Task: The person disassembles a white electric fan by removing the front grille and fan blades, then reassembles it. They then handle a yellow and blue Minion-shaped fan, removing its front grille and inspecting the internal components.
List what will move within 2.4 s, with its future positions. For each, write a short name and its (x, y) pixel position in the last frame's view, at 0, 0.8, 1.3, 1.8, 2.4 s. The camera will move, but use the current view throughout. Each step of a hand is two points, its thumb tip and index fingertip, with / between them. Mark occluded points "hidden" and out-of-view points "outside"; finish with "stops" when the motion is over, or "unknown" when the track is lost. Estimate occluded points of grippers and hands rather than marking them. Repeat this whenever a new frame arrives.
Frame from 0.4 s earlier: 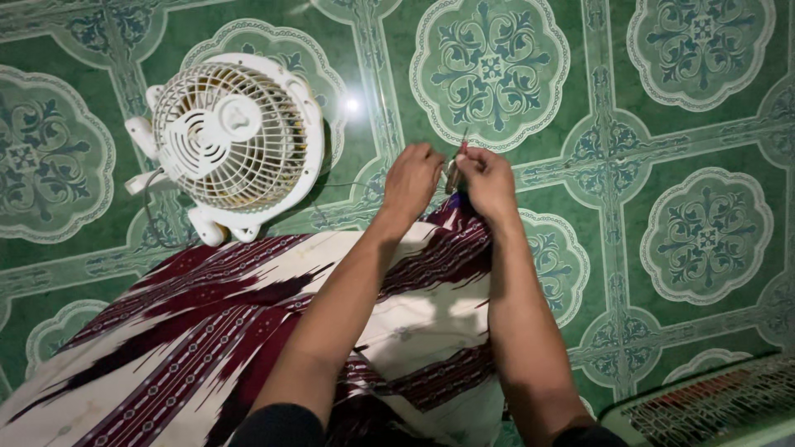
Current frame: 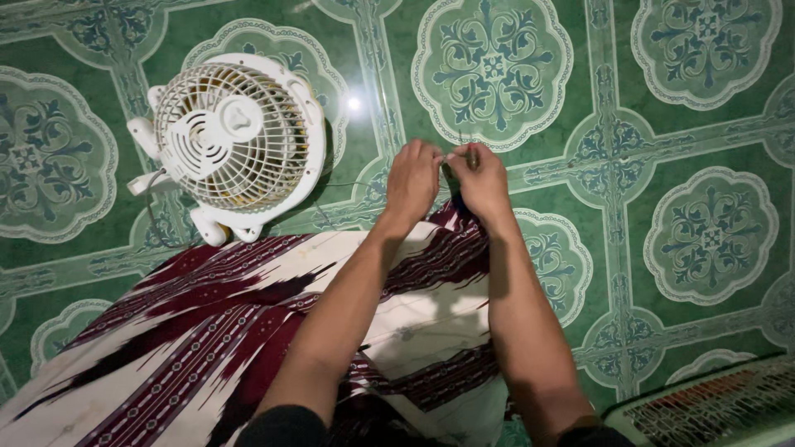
white electric fan: (236, 145) (250, 144) (253, 136) (252, 138) (279, 133)
small screwdriver: (472, 156) (364, 122) (353, 136) (331, 193) (348, 191)
left hand: (440, 158)/(438, 155) (305, 136)/(247, 104) (284, 190)/(256, 148) (246, 210)/(255, 176) (302, 220)/(216, 221)
right hand: (456, 157)/(458, 159) (368, 118)/(361, 124) (362, 131)/(360, 139) (322, 200)/(327, 196) (333, 197)/(339, 193)

